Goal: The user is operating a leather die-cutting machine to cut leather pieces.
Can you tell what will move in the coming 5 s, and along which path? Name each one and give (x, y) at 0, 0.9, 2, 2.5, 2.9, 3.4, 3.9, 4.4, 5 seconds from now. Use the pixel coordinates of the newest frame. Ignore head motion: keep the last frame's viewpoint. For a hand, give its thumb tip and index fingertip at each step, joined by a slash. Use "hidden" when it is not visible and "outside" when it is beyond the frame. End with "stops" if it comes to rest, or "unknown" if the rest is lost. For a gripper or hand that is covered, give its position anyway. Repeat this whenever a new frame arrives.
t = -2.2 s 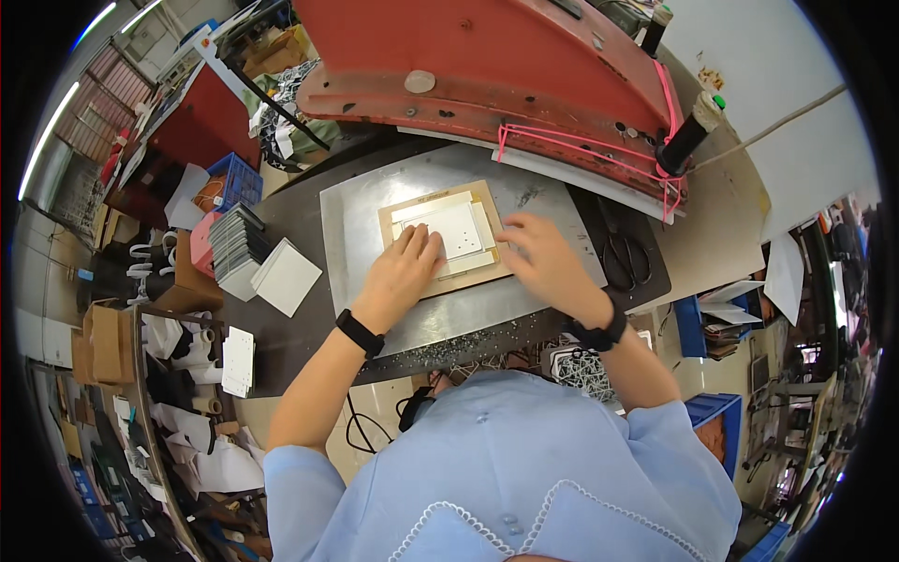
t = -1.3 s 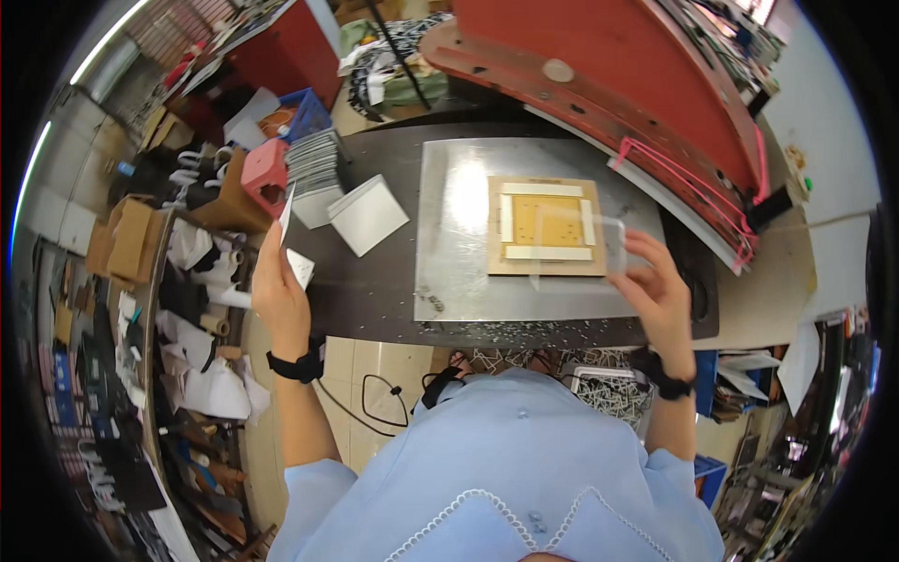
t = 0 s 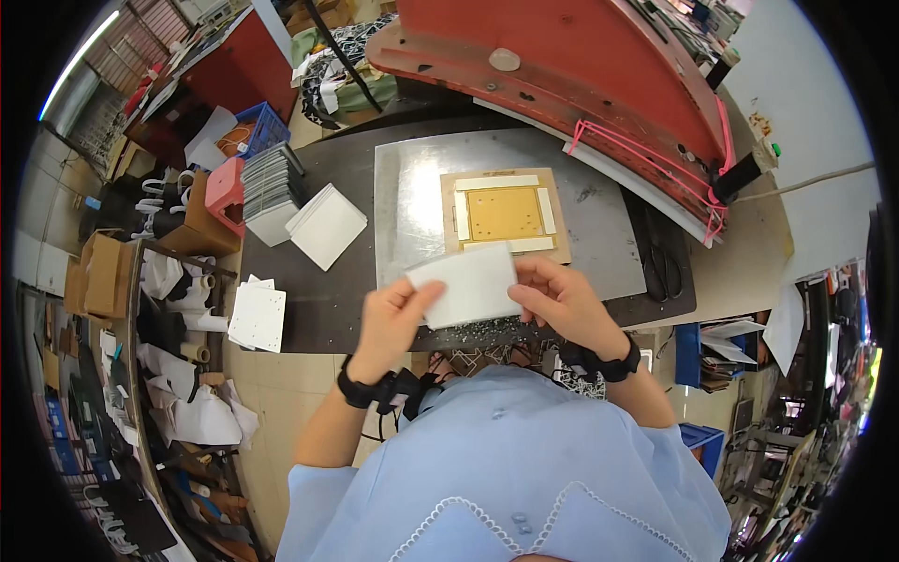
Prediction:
red swing-arm press head: (565, 67) (565, 67) (569, 67) (570, 74) (586, 127) (511, 140) (507, 156) (516, 151) (575, 117)
white leather piece: (465, 285) (506, 209) stops
left hand: (430, 283)/(435, 274) (475, 238)/(473, 206) (400, 252)/(400, 228) (510, 326)/(524, 305) (597, 377)/(603, 248) (292, 312)/(361, 270) (322, 328)/(366, 303) (336, 367)/(392, 303) (503, 283)/(504, 258)
right hand: (520, 287)/(510, 275) (539, 215)/(541, 206) (746, 165)/(760, 165) (704, 216)/(723, 198) (792, 220)/(797, 196) (752, 212)/(720, 182) (728, 228)/(705, 218) (702, 218)/(716, 173) (733, 257)/(711, 205)

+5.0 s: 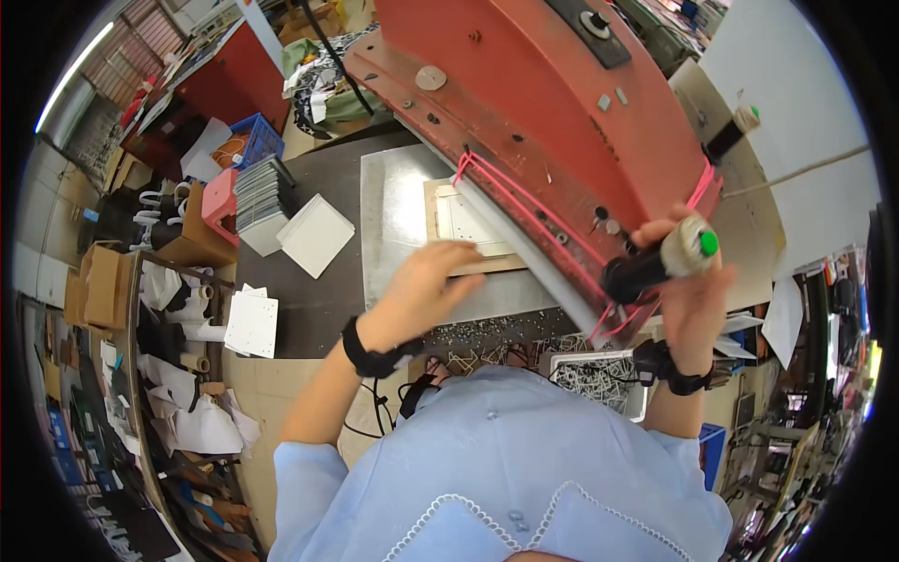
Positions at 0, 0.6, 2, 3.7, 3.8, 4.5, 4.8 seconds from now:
red swing-arm press head: (555, 119) (546, 70) stops
white leather piece: (469, 221) (493, 214) (300, 320) stops
white leather piece: (316, 235) (316, 235) (319, 232) (485, 214) (488, 213) (480, 215) (480, 215)
left hand: (484, 285)/(485, 260) (475, 239)/(482, 219) (300, 246)/(282, 250) (458, 238)/(456, 207) (457, 239)/(454, 207) (410, 221)/(399, 190) (410, 282)/(421, 278)
right hand: (711, 250)/(688, 199) (616, 217)/(626, 196) (653, 352)/(655, 325) (515, 214)/(518, 210) (521, 217)/(525, 204) (651, 172)/(669, 164) (714, 149)/(730, 145)

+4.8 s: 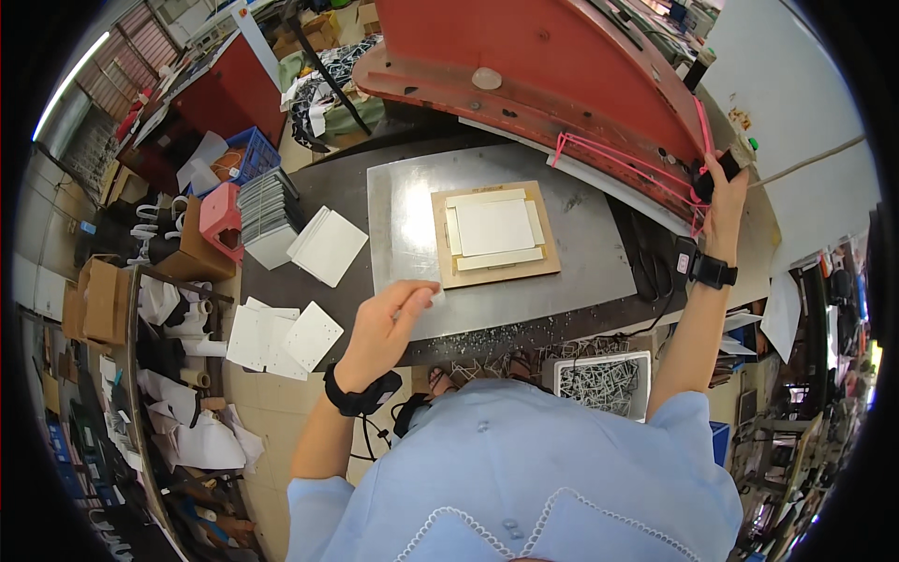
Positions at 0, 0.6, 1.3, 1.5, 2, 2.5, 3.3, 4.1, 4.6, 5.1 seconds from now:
red swing-arm press head: (548, 77) (551, 123) (504, 159) (500, 163) (495, 170) (527, 150) (557, 94) (545, 83) stops
white leather piece: (494, 226) (494, 226) hidden hidden hidden hidden (503, 228) (326, 280) (321, 329) (321, 329)
white leather piece: (330, 246) (330, 246) (330, 246) (330, 246) (330, 246) (330, 246) (330, 246) (330, 246) (335, 240) (313, 206)
thin white leather offcut frame: hidden hidden hidden hidden hidden hidden hidden (488, 232) (558, 280) hidden
left hand: (422, 296)/(433, 292) (552, 348)/(566, 299) (318, 329)/(363, 275) (315, 338)/(358, 314) (287, 357)/(370, 323) (588, 378)/(582, 257) (485, 251)/(482, 228) (312, 317)/(309, 288) (343, 262)/(319, 219) (300, 213)/(293, 210)
right hand: (710, 154)/(724, 148) (727, 257)/(729, 218) (732, 202)/(704, 174) (723, 214)/(702, 205) (728, 214)/(692, 189) (770, 169)/(752, 151) (694, 206)/(733, 186) (507, 261)/(506, 256) (587, 293)/(588, 284) (635, 361)/(637, 345)

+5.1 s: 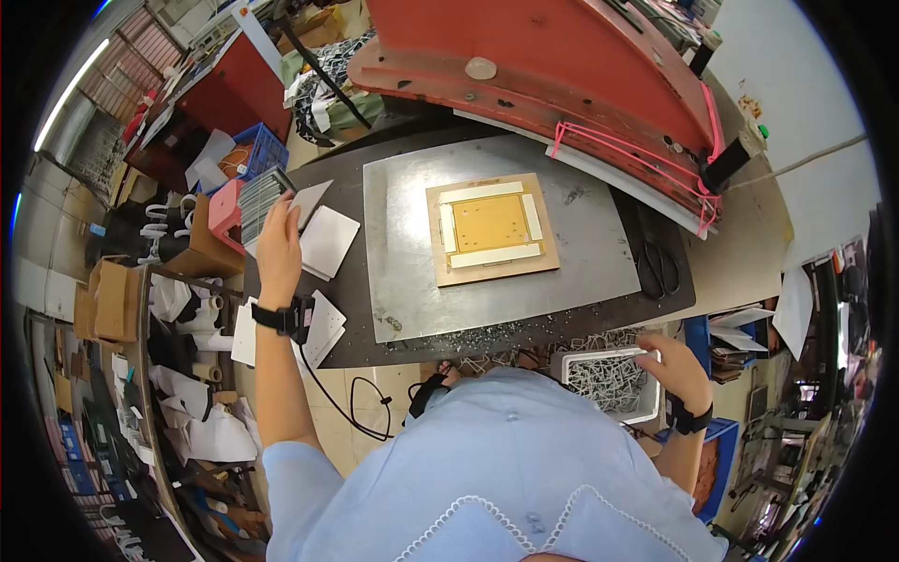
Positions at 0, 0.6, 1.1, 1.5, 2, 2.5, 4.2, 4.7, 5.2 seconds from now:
red swing-arm press head: (545, 70) (545, 70) (545, 70) (545, 70) (545, 70) (547, 66) (494, 166) (490, 156) (538, 135)
white leather piece: (308, 202) (516, 244) (494, 221) (492, 223) (491, 222) (491, 222) hidden hidden hidden
left hand: (297, 210)/(290, 206) (450, 254)/(447, 234) (459, 247)/(460, 222) (461, 249)/(461, 217) (419, 233)/(411, 207) (435, 296)/(446, 294) (300, 348)/(327, 325) (249, 405)/(342, 321) (549, 348)/(569, 270)
right hand: (640, 361)/(642, 343) (549, 243)/(547, 249) (520, 212)/(523, 221) (529, 226)/(523, 209) (630, 182)/(638, 161) (723, 145)/(738, 136) (713, 219)/(690, 223) (758, 216)/(703, 191) (794, 223)/(769, 180)

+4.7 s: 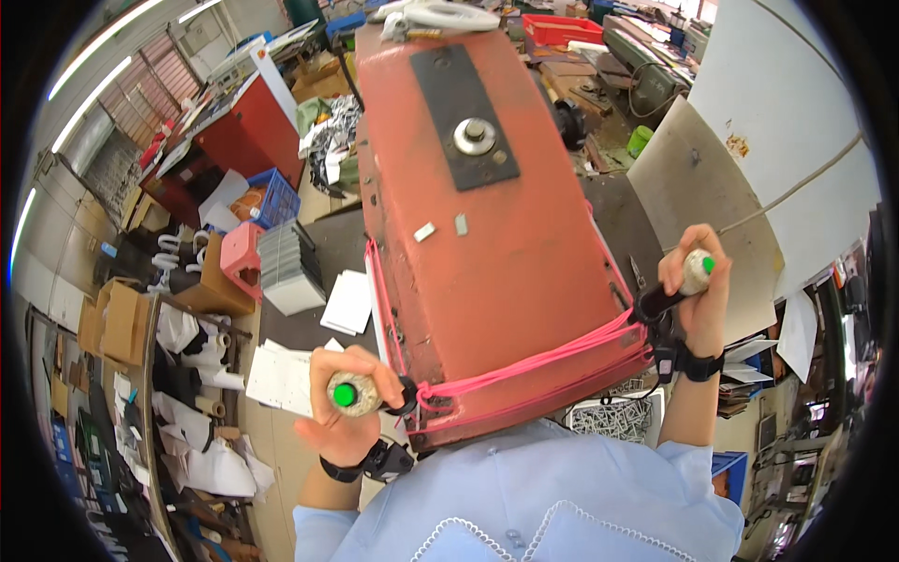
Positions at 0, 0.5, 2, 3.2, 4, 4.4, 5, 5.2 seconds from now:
red swing-arm press head: (494, 225) (538, 202) (547, 136) stops
white leather piece: hidden hidden (335, 343) (335, 371) stops
white leather piece: (350, 301) (350, 301) (350, 301) (416, 301) (497, 275) stops
left hand: (285, 429)/(367, 364) (547, 390)/(562, 322) (331, 370)/(324, 344) (399, 326)/(407, 309) (462, 304)/(462, 285) (474, 304)/(471, 275) (474, 308)/(469, 278) (470, 303)/(466, 271)
right hand: (734, 258)/(685, 241) (771, 257)/(748, 220) (511, 290)/(512, 278) (611, 362)/(602, 358) (522, 275)/(522, 265) (526, 278)/(529, 260) stops

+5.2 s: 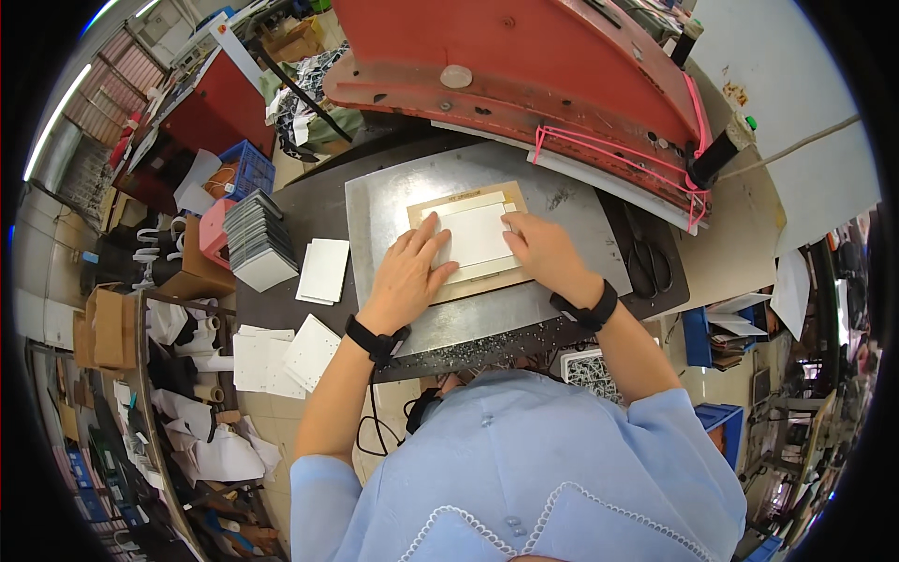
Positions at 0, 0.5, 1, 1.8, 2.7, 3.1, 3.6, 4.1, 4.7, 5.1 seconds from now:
red swing-arm press head: (524, 73) (523, 70) (518, 76) (485, 159) (470, 175) (511, 155) (533, 96) (522, 77) stops
white leather piece: (475, 235) (471, 240) (471, 240) hidden hidden hidden (482, 233) (478, 233) (377, 187) (286, 343)
thin white leather offcut frame: hidden hidden hidden hidden hidden hidden hidden hidden (450, 280) (437, 302)
left hand: (447, 264)/(439, 229) (358, 290)/(368, 275) (477, 349)/(486, 329) (293, 395)/(367, 315) (271, 416)/(349, 353) (578, 386)/(573, 270) (473, 263)/(461, 238) (481, 263)/(465, 234) (386, 220)/(384, 214) (299, 354)/(282, 334)
right hand: (511, 235)/(506, 218) (718, 138)/(735, 127) (689, 198)/(713, 165) (756, 169)/(728, 128) (736, 183)/(686, 156) (778, 156)/(772, 137) (745, 185)/(714, 157) (530, 247)/(526, 237) (487, 272)/(484, 250) (470, 313)/(470, 295)

